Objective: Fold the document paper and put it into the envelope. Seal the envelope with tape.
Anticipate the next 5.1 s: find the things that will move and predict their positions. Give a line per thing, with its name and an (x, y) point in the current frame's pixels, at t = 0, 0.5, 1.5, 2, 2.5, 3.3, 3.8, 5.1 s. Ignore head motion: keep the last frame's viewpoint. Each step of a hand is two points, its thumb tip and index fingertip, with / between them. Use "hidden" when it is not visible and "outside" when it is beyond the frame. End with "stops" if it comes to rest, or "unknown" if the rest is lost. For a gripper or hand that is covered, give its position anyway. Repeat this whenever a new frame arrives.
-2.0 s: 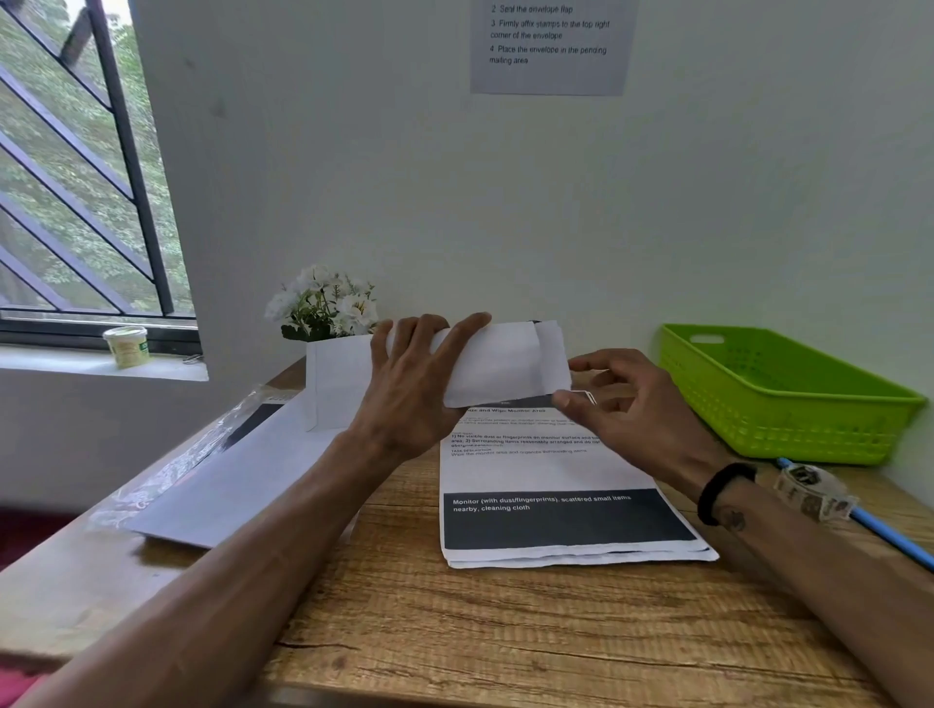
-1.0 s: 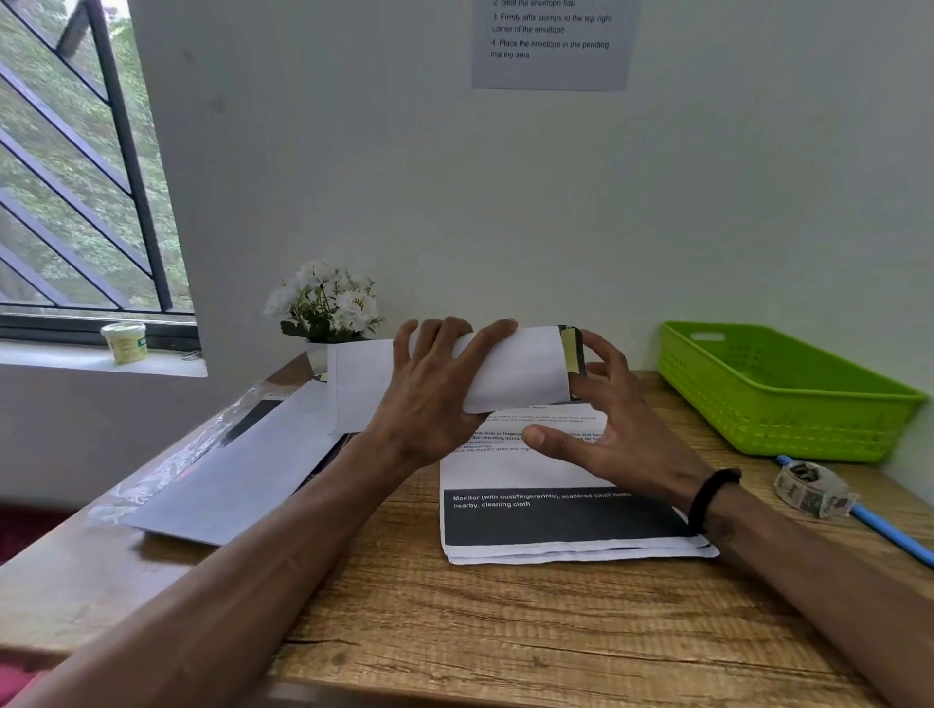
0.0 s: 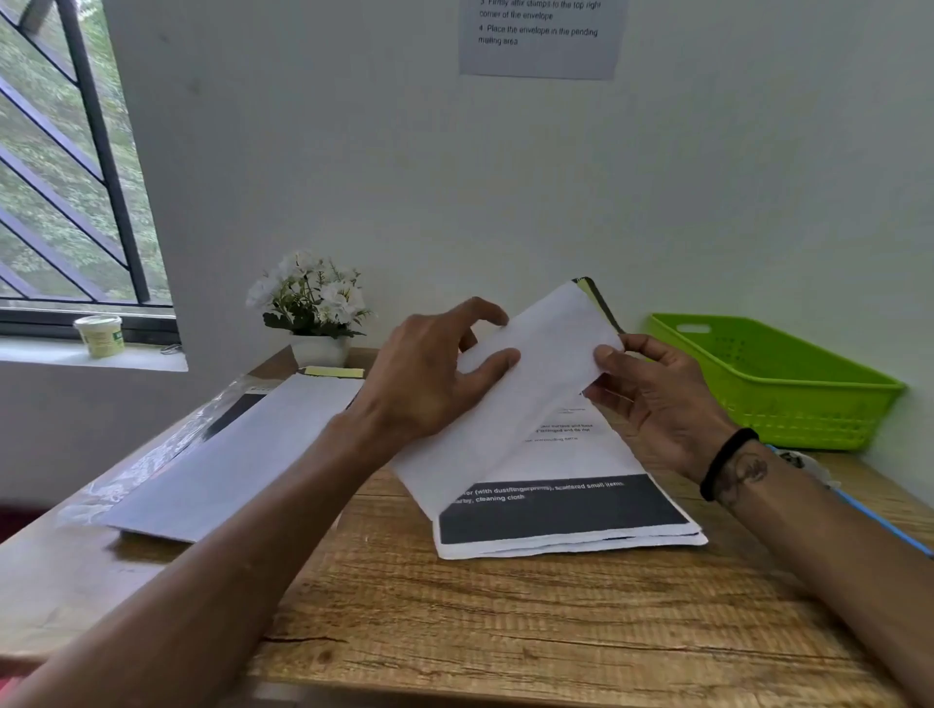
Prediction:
long white envelope: (504, 394) (541, 499) (497, 493) (581, 518) (586, 506) (505, 482) (524, 478) (520, 486)
left hand: (512, 347)/(501, 315) (509, 384)/(512, 372) (475, 382)/(487, 378) (537, 388)/(528, 375) (513, 386)/(526, 362) (513, 310)/(515, 396) (490, 361)/(496, 378) (539, 429)/(523, 404)
right hand: (596, 354)/(609, 346) (560, 398)/(562, 374) (536, 403)/(532, 377) (531, 382)/(547, 372) (563, 376)/(565, 348) (548, 356)/(558, 337) (552, 375)/(560, 362) (648, 395)/(654, 370)

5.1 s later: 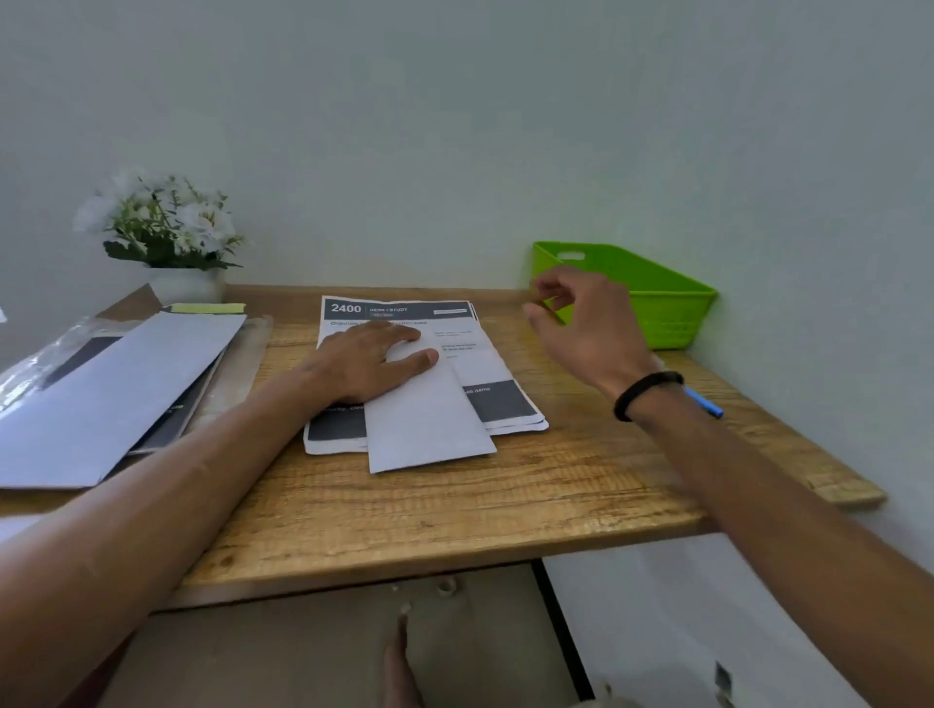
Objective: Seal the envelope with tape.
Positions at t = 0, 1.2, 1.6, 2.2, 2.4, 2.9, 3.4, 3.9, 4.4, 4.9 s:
small stamp-patterned tape piece: hidden hidden hidden hidden hidden (467, 311) (463, 312) (446, 353) stops
left hand: (434, 349)/(419, 330) (436, 348)/(432, 330) (435, 348)/(432, 336) (436, 347)/(431, 337) (438, 344)/(436, 328) (456, 314)/(454, 311) (455, 322)/(451, 313) (423, 316)/(428, 312) (429, 334)/(425, 336) (450, 346)/(440, 348)
right hand: (527, 309)/(533, 287) (503, 341)/(523, 305) (532, 332)/(533, 319) (538, 328)/(523, 324) (513, 319)/(521, 310) (485, 313)/(482, 305) (474, 314)/(469, 314) (478, 320)/(483, 319) (445, 355)/(448, 340) (445, 354)/(447, 331)

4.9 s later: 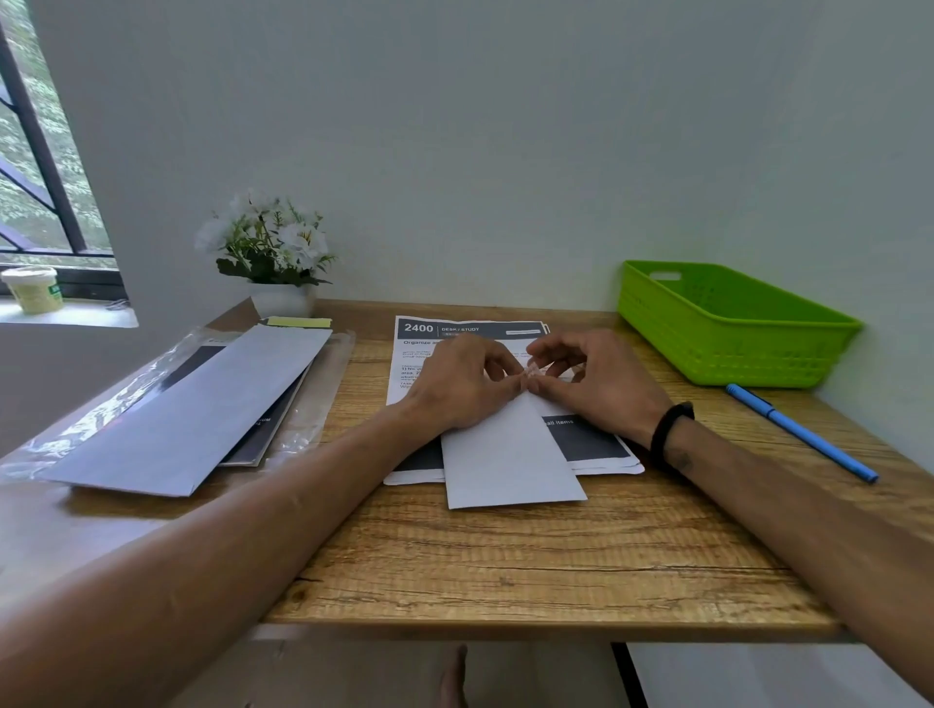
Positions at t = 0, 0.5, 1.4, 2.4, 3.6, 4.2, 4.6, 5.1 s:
long white envelope: (501, 435) (501, 435) (500, 423) (463, 352) (416, 420) stops
small stamp-patterned tape piece: (528, 380) (525, 366) (543, 366) (547, 362) (570, 346) (551, 371) (539, 390) (527, 394)
left hand: (531, 372)/(519, 372) (519, 342)/(523, 349) (506, 380)/(460, 334) (358, 258)/(347, 249) (499, 356)/(474, 371) (548, 425)/(518, 382) (547, 427)/(510, 383) (547, 426)/(523, 380)
right hand: (526, 380)/(528, 354) (533, 369)/(535, 348) (544, 371)/(552, 354) (557, 360)/(546, 354) (573, 350)/(575, 344) (553, 376)/(563, 364) (540, 380)/(551, 377) (532, 381)/(540, 379)

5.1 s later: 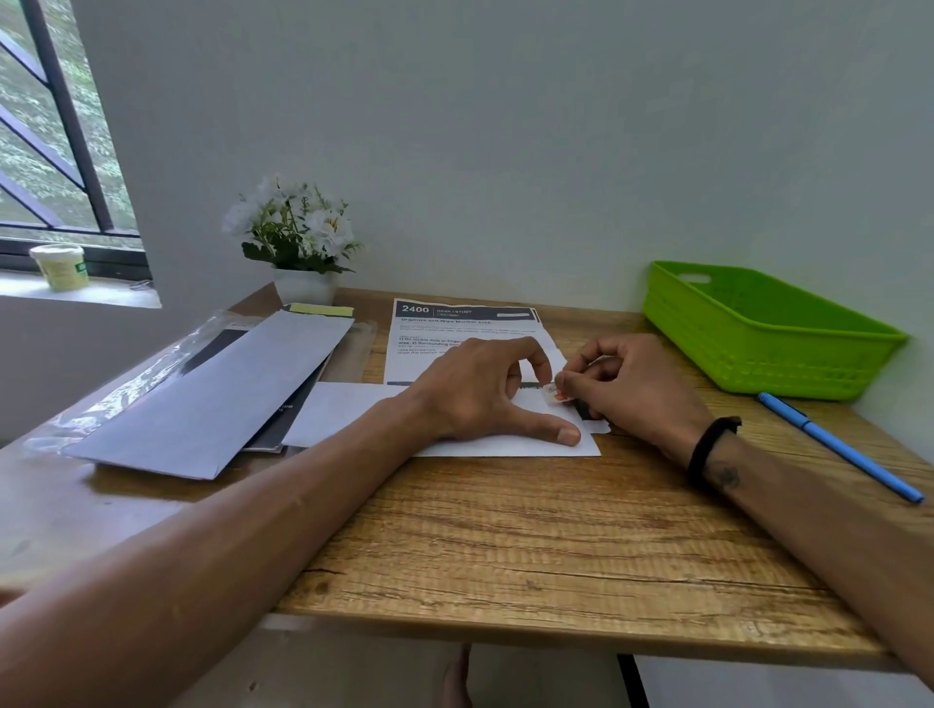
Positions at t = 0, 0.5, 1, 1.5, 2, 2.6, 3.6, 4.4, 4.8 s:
left hand: (573, 427)/(549, 378) (573, 421)/(551, 384) (574, 419)/(550, 388) (574, 419)/(550, 388) (575, 420)/(549, 387) (576, 420)/(551, 385) (552, 386)/(544, 380) (541, 391)/(544, 368) (528, 389)/(553, 392)
right hand: (558, 380)/(566, 378) (554, 378)/(562, 379) (555, 367)/(547, 380) (572, 403)/(559, 382) (600, 391)/(568, 411) (611, 399)/(565, 411) (600, 390)/(569, 401) (612, 398)/(562, 408) (610, 395)/(558, 406)

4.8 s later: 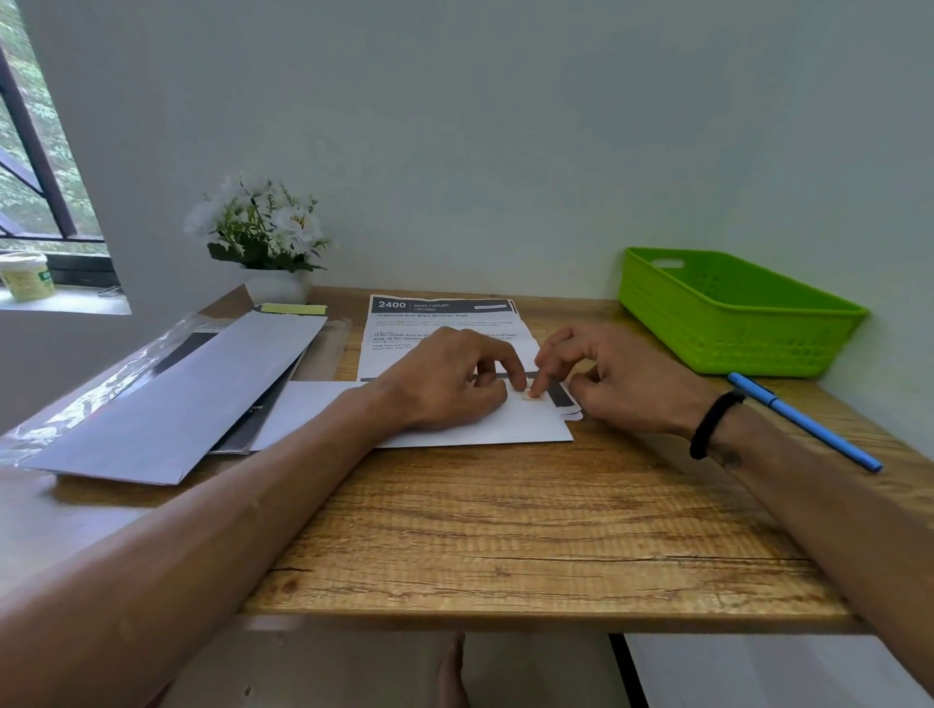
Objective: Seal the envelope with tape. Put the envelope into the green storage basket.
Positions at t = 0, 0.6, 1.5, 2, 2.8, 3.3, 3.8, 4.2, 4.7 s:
long white envelope: (412, 413) (410, 413) (421, 416) (423, 415) (423, 418) (425, 420) (415, 426) (412, 404) (462, 342)
small stamp-patterned tape piece: (530, 391) (532, 391) (532, 386) (529, 388) (531, 385) (531, 385) (518, 376) (507, 317) (437, 228)
left hand: (501, 379)/(527, 381) (501, 372)/(531, 368) (502, 366)/(530, 374) (500, 367)/(529, 373) (484, 405)/(474, 352) (477, 416)/(479, 356) (471, 398)/(471, 349) (454, 340)/(447, 334) (431, 269)/(436, 276)
right hand: (583, 382)/(531, 394) (578, 372)/(529, 384) (575, 372)/(546, 378) (580, 383)/(532, 392) (591, 367)/(556, 350) (589, 371)/(556, 358) (588, 370)/(557, 355) (592, 348)/(568, 329) (524, 325)/(527, 345)

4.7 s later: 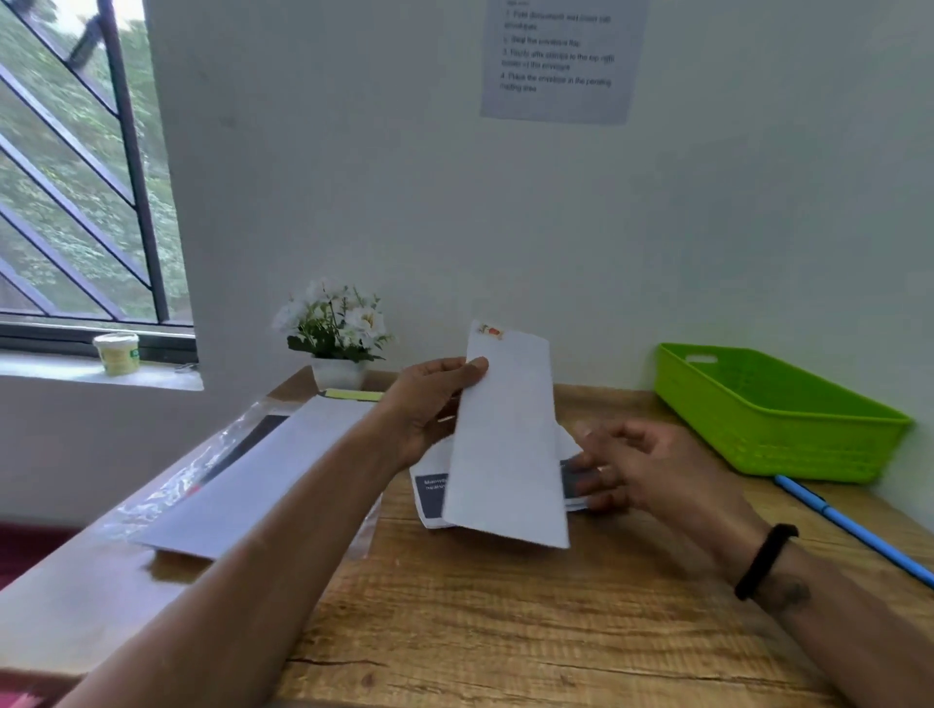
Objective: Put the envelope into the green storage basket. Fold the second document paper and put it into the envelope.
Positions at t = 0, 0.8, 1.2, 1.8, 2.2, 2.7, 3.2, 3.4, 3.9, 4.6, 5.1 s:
long white envelope: (506, 431) (769, 365) (826, 409) (816, 399) (794, 408) (806, 408) stops
printed document sheet with dark bands: (435, 470) (435, 470) (435, 470) (435, 470) (435, 470) (435, 470) (435, 470) (519, 474) (516, 479) (535, 483) (521, 495)
left hand: (486, 369)/(488, 373) (567, 475)/(554, 452) (590, 499)/(576, 485) (593, 504)/(578, 491) (596, 501)/(580, 489) (522, 400)/(514, 412) (484, 432)/(449, 409) (478, 407)/(445, 401) (476, 393)/(451, 386) (451, 397)/(438, 381) (442, 386)/(435, 375)
right hand: (575, 427)/(575, 442) (829, 364)/(817, 351) (887, 413)/(875, 405) (888, 412)/(861, 390) (879, 419)/(848, 407) (622, 467)/(609, 444) (590, 433)/(598, 449) (568, 432)/(573, 425) (570, 439)/(572, 422) (582, 417)/(586, 381) (591, 427)/(596, 397)

